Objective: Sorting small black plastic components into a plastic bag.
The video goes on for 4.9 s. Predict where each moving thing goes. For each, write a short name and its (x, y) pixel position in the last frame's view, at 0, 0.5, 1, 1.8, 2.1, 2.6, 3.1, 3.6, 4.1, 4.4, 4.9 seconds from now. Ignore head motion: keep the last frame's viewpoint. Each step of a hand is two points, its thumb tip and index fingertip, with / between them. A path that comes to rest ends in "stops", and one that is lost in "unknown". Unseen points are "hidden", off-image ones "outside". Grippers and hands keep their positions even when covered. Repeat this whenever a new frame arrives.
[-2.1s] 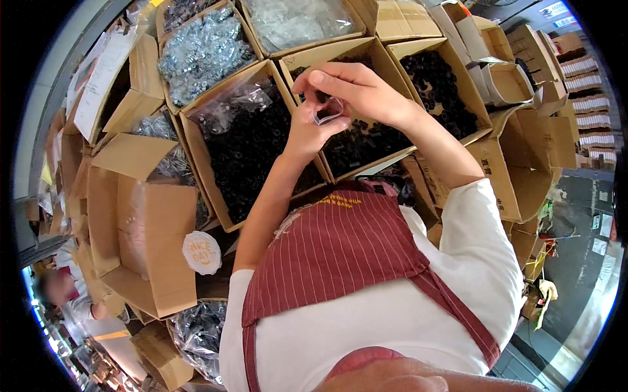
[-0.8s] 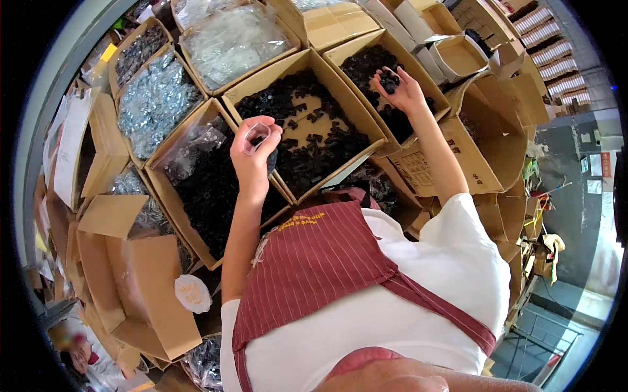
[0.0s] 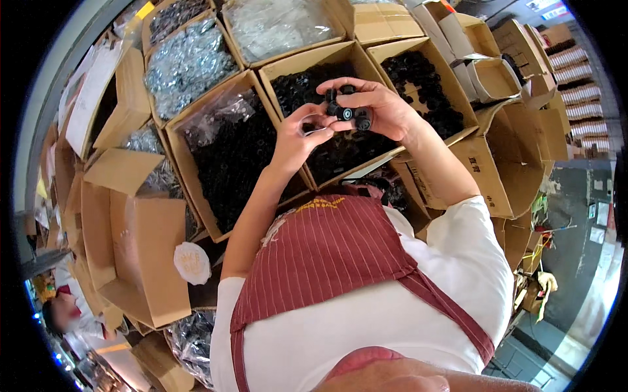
small clear zip bag: (314, 124) (318, 125) (314, 122) (323, 126) (321, 126) (315, 122) (293, 118) (286, 112) (308, 125) (297, 116) (276, 134)
handful of round black plastic wheels: (347, 108) (332, 100) (344, 106) (323, 98) (322, 97) (327, 101) (293, 108) (282, 111) (307, 123) hidden hidden
left hand: (332, 132)/(326, 116) (337, 131)/(332, 115) (335, 127)/(329, 108) (341, 134)/(337, 121) (337, 135)/(331, 114) (333, 130)/(328, 108) (314, 115)/(310, 100) (308, 111)/(304, 95) (330, 133)/(327, 112) (297, 119)/(295, 93) (253, 123)/(254, 120)
right hand: (342, 96)/(323, 89) (326, 96)/(311, 88) (331, 110)/(308, 99) (331, 82)/(304, 77) (324, 88)/(302, 79) (321, 104)/(296, 87) (332, 92)/(321, 66) (338, 135)/(340, 125) (347, 124)/(332, 112) (321, 103)/(314, 97) (288, 117)/(290, 100)

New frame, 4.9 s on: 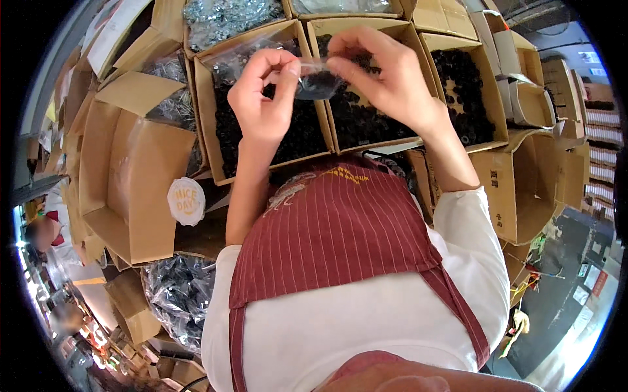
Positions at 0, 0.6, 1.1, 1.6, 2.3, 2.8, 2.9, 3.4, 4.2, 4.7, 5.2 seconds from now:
small clear zip bag: (316, 80) (286, 110) (398, 126) hidden hidden hidden hidden hidden hidden hidden hidden
small clear zip bag: hidden hidden hidden (259, 47) (297, 74) (303, 78) (302, 79) (326, 88) (319, 59) (315, 62) (318, 68)
handful of black plastic clips: hidden hidden hidden hidden hidden hidden hidden hidden hidden (385, 95) (387, 77)
left hand: (293, 64)/(295, 62) (261, 98)/(261, 96) (263, 73)/(274, 63) (258, 39)/(258, 33) (282, 45)/(280, 28) (306, 68)/(289, 77) (322, 75)/(299, 74) (335, 99)/(329, 71) (342, 64)/(334, 53) (341, 65)/(333, 56) (340, 66)/(336, 59)
right hand: (335, 65)/(341, 49) (324, 105)/(325, 95) (392, 113)/(381, 109) (441, 165)/(441, 143) (308, 69)/(299, 47) (338, 72)/(324, 46) (351, 81)/(315, 65) (359, 107)/(329, 103) (357, 142)/(351, 106) (375, 82)/(371, 87) (409, 51)/(376, 56)

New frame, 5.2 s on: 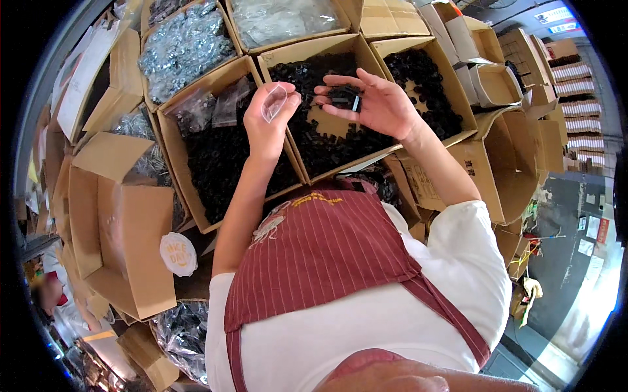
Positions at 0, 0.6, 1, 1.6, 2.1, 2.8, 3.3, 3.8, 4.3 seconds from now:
small clear zip bag: (275, 103) (284, 108) (288, 108) (313, 120) (311, 120) (312, 118) (272, 126) (271, 131) (307, 121)
handful of black plastic clips: (343, 99) (340, 99) (343, 93) (332, 100) (331, 108) (333, 102) (350, 86) (350, 92) (336, 104)
left hand: (296, 97)/(291, 90) (313, 112)/(302, 82) (314, 111)/(305, 86) (334, 128)/(333, 100) (333, 130)/(334, 94) (335, 129)/(328, 94) (248, 94)/(275, 79) (243, 104)/(272, 92) (332, 130)/(329, 110)
right hand: (361, 69)/(329, 79) (352, 91)/(328, 85) (350, 94)/(329, 81) (327, 103)/(316, 91) (324, 110)/(305, 105) (324, 96)/(304, 97) (356, 75)/(334, 76) (355, 79)/(334, 80) (322, 116)/(297, 101)

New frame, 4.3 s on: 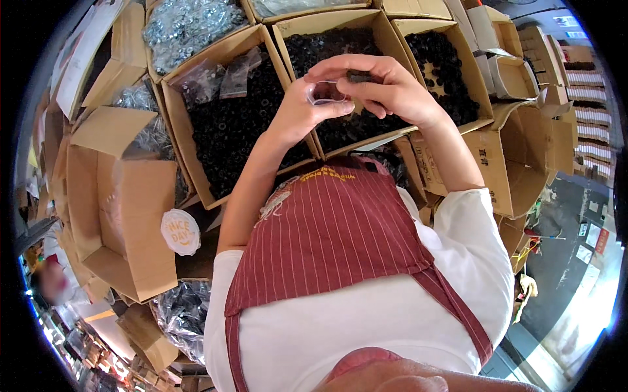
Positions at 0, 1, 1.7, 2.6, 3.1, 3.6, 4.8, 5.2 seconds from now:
small clear zip bag: (325, 94) (303, 85) (326, 89) (306, 102) (305, 95) (326, 100) (334, 95) (338, 98)
handful of round black plastic wheels: hidden hidden hidden hidden (444, 71) (406, 65) (368, 86) (375, 90)
left hand: (352, 105)/(348, 84) (329, 80)/(326, 71) (349, 99)/(344, 82) (304, 74)/(314, 64) (317, 79)/(320, 71) (348, 105)/(349, 97) (355, 109)/(353, 79) (357, 109)/(356, 88)
right hand: (344, 88)/(317, 71) (353, 105)/(352, 98) (338, 56)/(297, 49) (416, 96)/(414, 83) (459, 62)/(441, 57) (413, 56)/(399, 48) (347, 97)/(337, 79) (351, 105)/(344, 82)

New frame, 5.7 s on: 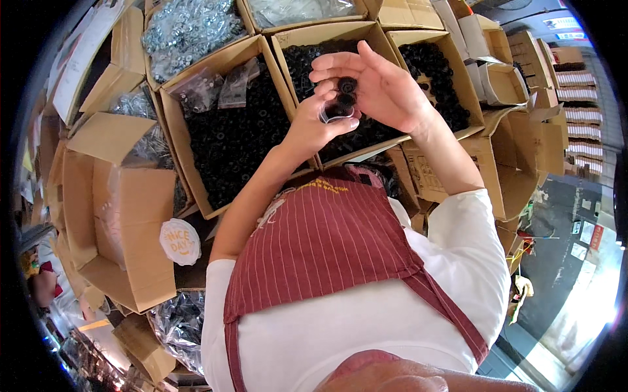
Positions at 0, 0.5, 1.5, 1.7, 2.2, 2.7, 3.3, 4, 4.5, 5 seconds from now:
small clear zip bag with white washers: (234, 89) (234, 89) (234, 89) (234, 89) (234, 89) (234, 89) (234, 89) (234, 89) (228, 80) (286, 97)
left hand: (355, 124)/(353, 105) (352, 125)/(356, 100) (332, 95)/(332, 93) (330, 97)/(330, 96) (323, 94)/(325, 92) (329, 99)/(330, 98) (319, 90)/(324, 89) (249, 90)/(235, 67) (217, 83)/(220, 76) (273, 88)/(285, 77)
right hand: (365, 42)/(315, 63) (359, 115)/(352, 107) (352, 99)/(356, 92) (344, 103)/(348, 93) (352, 102)/(359, 96) (347, 112)/(358, 107) (373, 117)/(380, 108) (432, 164)/(438, 157) (434, 101)/(429, 91) (297, 96)/(268, 65)

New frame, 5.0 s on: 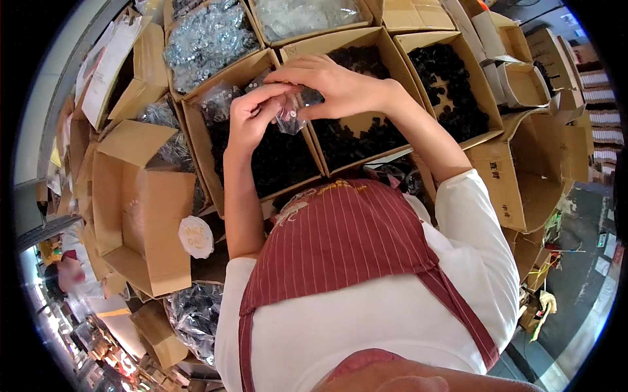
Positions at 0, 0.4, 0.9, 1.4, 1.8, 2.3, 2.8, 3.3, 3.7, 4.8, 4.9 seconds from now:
small clear zip bag with white washers: (291, 108) (303, 99) (293, 105) (290, 106) (287, 92) (297, 94) (309, 101) (284, 97) (291, 99) (340, 104) (339, 104)
handful of black plastic clips: hidden hidden hidden hidden hidden hidden hidden hidden (348, 147) (363, 94) (363, 95)
left hand: (281, 100)/(290, 88) (276, 89)/(278, 79) (261, 84)/(266, 75) (261, 85)/(266, 74) (293, 89)/(280, 95) (324, 105)/(298, 81) (319, 107)/(305, 73) (312, 99)/(303, 81) (316, 101)/(309, 87) (360, 113)/(356, 85) (359, 114)/(356, 86)
right hand: (302, 106)/(272, 79) (310, 96)/(298, 88) (308, 99)/(292, 93) (304, 120)/(289, 102) (326, 98)/(316, 64) (338, 97)/(310, 88) (348, 122)/(321, 119) (334, 150)/(342, 122) (348, 162)/(337, 148) (366, 88)/(357, 82) (364, 87)/(350, 83)

